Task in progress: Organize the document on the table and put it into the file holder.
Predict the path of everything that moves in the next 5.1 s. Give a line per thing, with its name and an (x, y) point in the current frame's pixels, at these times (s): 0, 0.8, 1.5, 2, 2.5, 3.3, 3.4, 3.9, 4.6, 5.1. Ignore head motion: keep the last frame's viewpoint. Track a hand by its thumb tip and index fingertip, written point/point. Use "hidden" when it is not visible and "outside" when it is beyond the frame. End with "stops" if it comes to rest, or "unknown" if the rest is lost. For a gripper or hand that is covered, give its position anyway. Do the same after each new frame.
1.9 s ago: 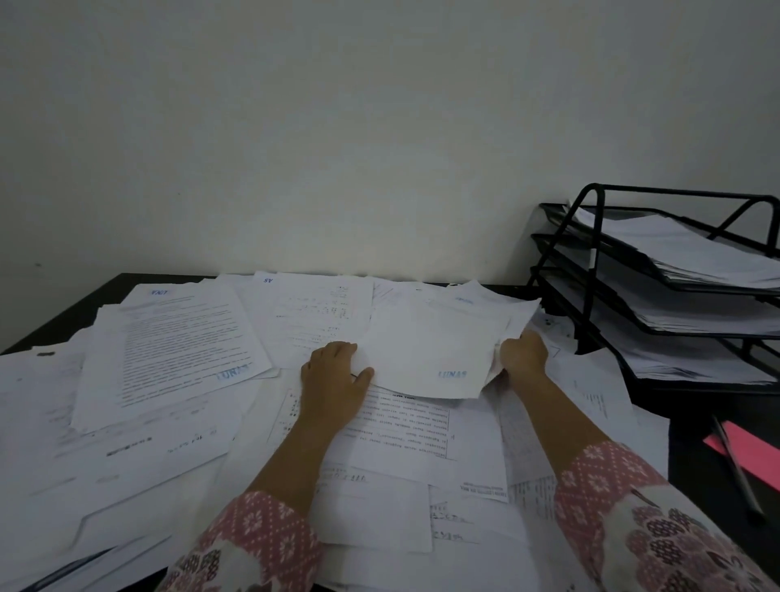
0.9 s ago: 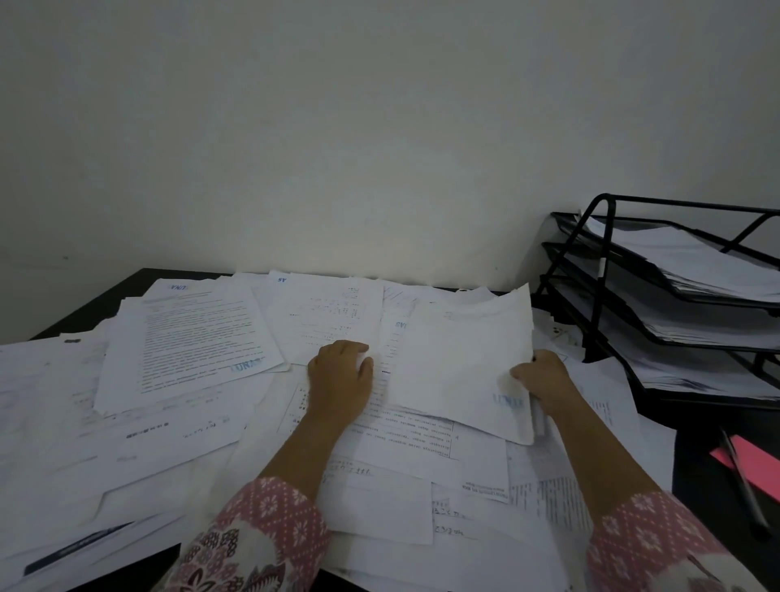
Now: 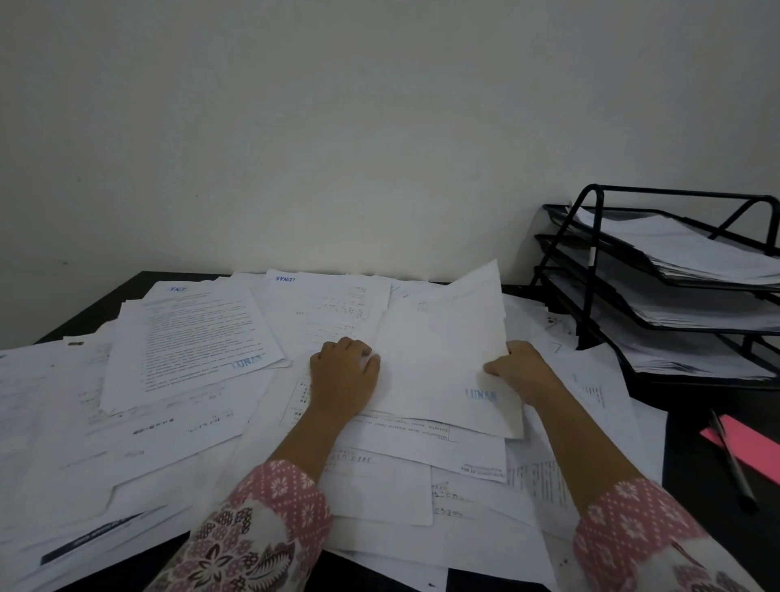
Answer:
white paper stack with pale blue stamp: (441, 354) (487, 333) (421, 341) (409, 339) (415, 339) (394, 327) (388, 335) (387, 332) (377, 326) (355, 342)
typed document with blue stamp: (193, 343) (193, 343) (193, 343) (193, 343) (193, 343) (193, 343) (193, 343) (197, 336) (234, 331) (262, 354)
left hand: (374, 354)/(367, 356) (371, 350)/(364, 354) (329, 328)/(308, 322) (322, 322)/(305, 315) (331, 338)/(336, 338) (334, 333)/(325, 315) (323, 330)/(322, 320) (193, 348)/(131, 351) (197, 337)/(173, 316) (271, 340)/(276, 342)
right hand: (486, 367)/(493, 360) (545, 354)/(543, 347) (481, 345)/(479, 336) (470, 345)/(469, 324) (477, 348)/(480, 328) (439, 336)/(436, 340) (436, 347)/(430, 341) (433, 349)/(433, 340) (423, 344)/(420, 338) (412, 346)/(412, 339)

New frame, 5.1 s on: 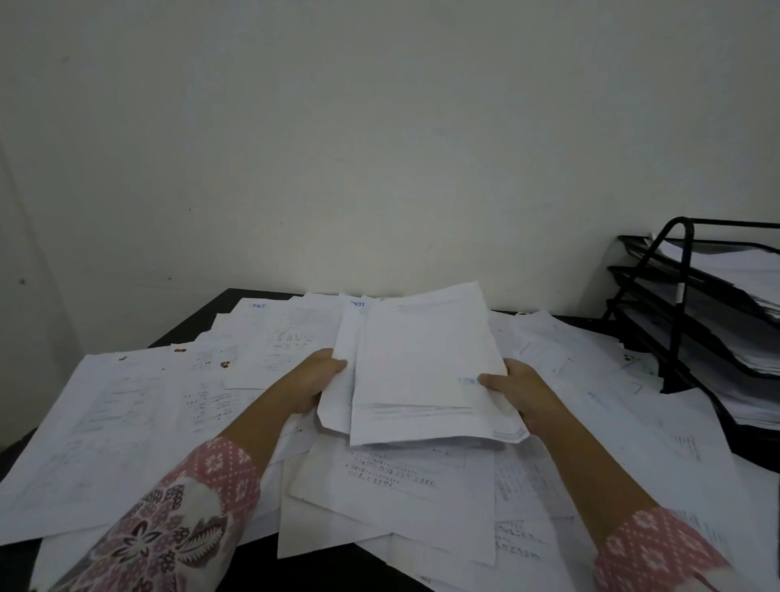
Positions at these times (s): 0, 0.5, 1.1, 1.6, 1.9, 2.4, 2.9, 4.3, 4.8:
white paper stack with pale blue stamp: (424, 366) (434, 330) (459, 303) (486, 313) (494, 318) (577, 308) (750, 309) outside outside
typed document with blue stamp: (344, 372) (363, 297) hidden hidden hidden hidden hidden hidden hidden
left hand: (346, 359)/(348, 361) (385, 340)/(370, 313) (401, 284)/(394, 268) (419, 263)/(407, 258) (431, 271)/(426, 258) (505, 244)/(499, 229) (634, 335)/(622, 316) outside/(761, 317) (779, 306)/(750, 287)
right hand: (481, 375)/(480, 368) (483, 352)/(492, 346) (521, 311)/(529, 303) (564, 283)/(567, 279) (564, 290)/(574, 280) (660, 302)/(649, 289) outside outside outside

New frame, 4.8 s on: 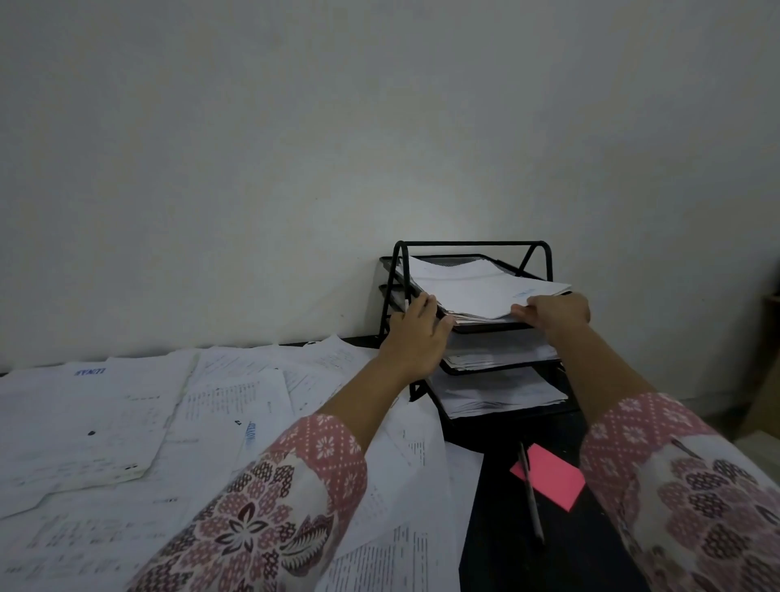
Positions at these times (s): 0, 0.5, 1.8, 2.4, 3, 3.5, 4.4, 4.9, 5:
white paper stack with pale blue stamp: (484, 288) (464, 293) (57, 326) stops
handwritten paper stack stamped LUNAS: (88, 417) (88, 417) (88, 417) (96, 426) (101, 422) (120, 437) (125, 401) (151, 447) (153, 452)
left hand: (447, 316)/(438, 300) (406, 352)/(407, 329) outside outside outside outside/(13, 467) outside (17, 489)/(15, 470) (10, 494)/(14, 476)
right hand: (527, 304)/(541, 300) (483, 299)/(495, 290) (173, 471)/(221, 444) (105, 463)/(160, 422) (117, 465)/(124, 448) (139, 436)/(171, 410) (141, 413)/(204, 394) (174, 426)/(175, 444) (182, 429)/(193, 443)

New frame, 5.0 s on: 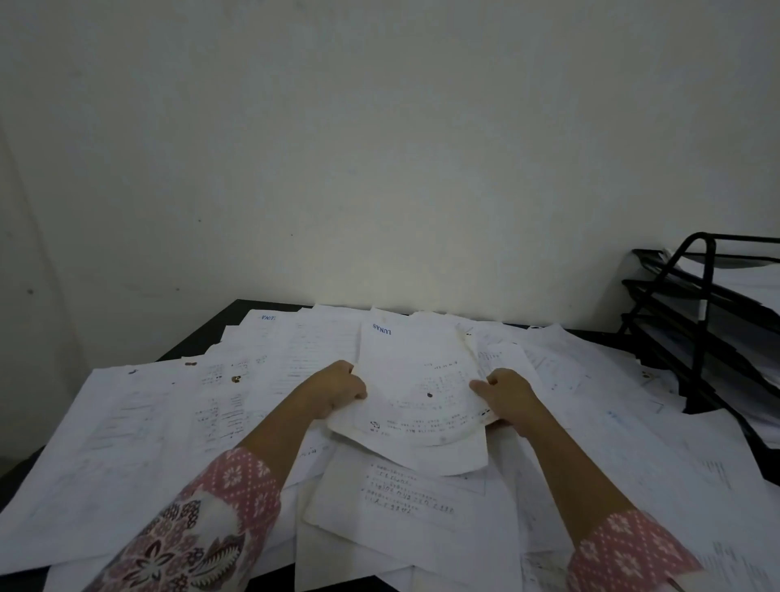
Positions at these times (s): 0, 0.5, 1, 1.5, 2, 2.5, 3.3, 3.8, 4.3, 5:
handwritten paper stack stamped LUNAS: (414, 391) (417, 380) (430, 376) (428, 357) (443, 316) (436, 414) (476, 341) (513, 338) (516, 343) (604, 373)
left hand: (362, 393)/(356, 380) (374, 378)/(361, 359) (314, 358)/(290, 349) (282, 365)/(270, 359) (305, 365)/(307, 346) (364, 375)/(354, 384) (425, 358)/(405, 334) (460, 284)/(438, 274) (466, 301)/(450, 286) (560, 303)/(545, 291)
right hand: (471, 378)/(484, 392) (463, 396)/(492, 404) (482, 390)/(485, 385) (480, 387)/(481, 387) (485, 360)/(482, 353) (499, 416)/(505, 413) (536, 376)/(540, 351) (595, 301)/(603, 297) (598, 313)/(598, 301) (718, 311)/(709, 308)

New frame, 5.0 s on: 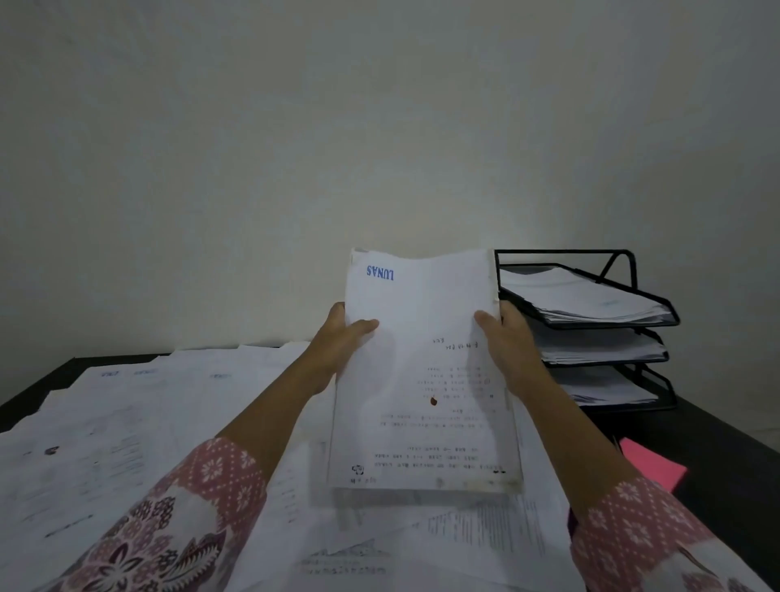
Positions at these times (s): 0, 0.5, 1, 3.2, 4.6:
handwritten paper stack stamped LUNAS: (424, 371) (503, 427) (577, 411) (586, 342) (511, 328)
rust-stained papers with tables: (67, 476) (67, 476) (67, 476) (67, 476) (94, 486)
left hand: (372, 317)/(363, 308) (449, 381)/(439, 365) (491, 407)/(499, 399) (480, 437)/(473, 417) (168, 449)/(160, 459)
right hand: (480, 308)/(477, 307) (561, 380)/(557, 383) (637, 386)/(632, 390) (591, 355)/(608, 347) (299, 428)/(312, 421)

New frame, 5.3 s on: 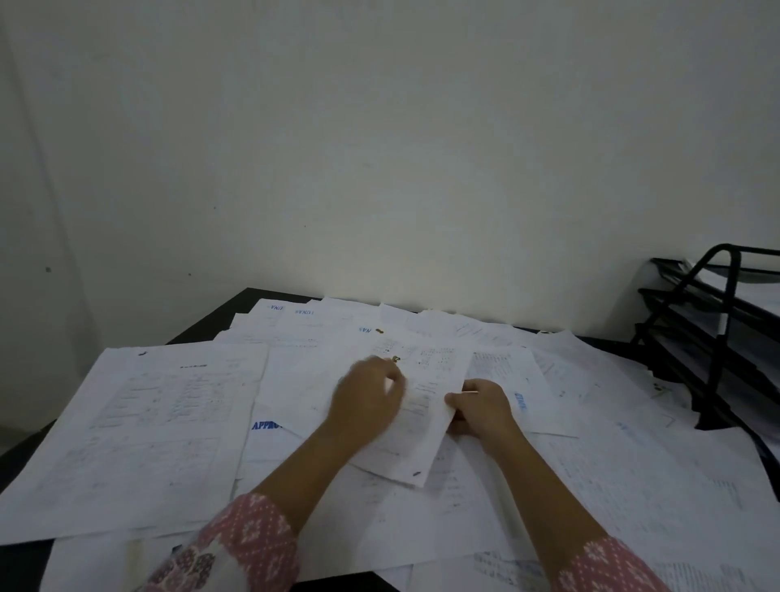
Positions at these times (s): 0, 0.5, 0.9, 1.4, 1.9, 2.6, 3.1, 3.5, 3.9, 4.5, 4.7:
rust-stained papers with tables: (396, 403) (393, 392) (404, 374) (377, 369) (383, 374) (368, 343) (363, 334) (366, 336) (350, 340) (343, 361) (343, 359)
white sheet with blue stamp: (514, 388) (514, 388) (514, 388) (514, 388) (514, 388) (505, 389) (537, 416) (507, 421) (488, 412) (478, 423) (471, 424)
left hand: (402, 369)/(399, 372) (346, 375)/(318, 372) (348, 364)/(339, 348) (326, 364)/(319, 361) (338, 386)/(323, 368) (315, 374)/(305, 350) (311, 370)/(301, 346) (313, 370)/(303, 350) (298, 373)/(287, 353) (291, 383)/(277, 362) (292, 381)/(278, 361)
right hand: (448, 399)/(448, 396) (455, 386)/(457, 383) (447, 366)/(459, 371) (426, 385)/(427, 383) (431, 380)/(436, 370) (524, 411)/(546, 412) (580, 395)/(580, 398) (531, 367)/(582, 365) (510, 368)/(544, 352) (469, 393)/(503, 393) (444, 445)/(499, 383)

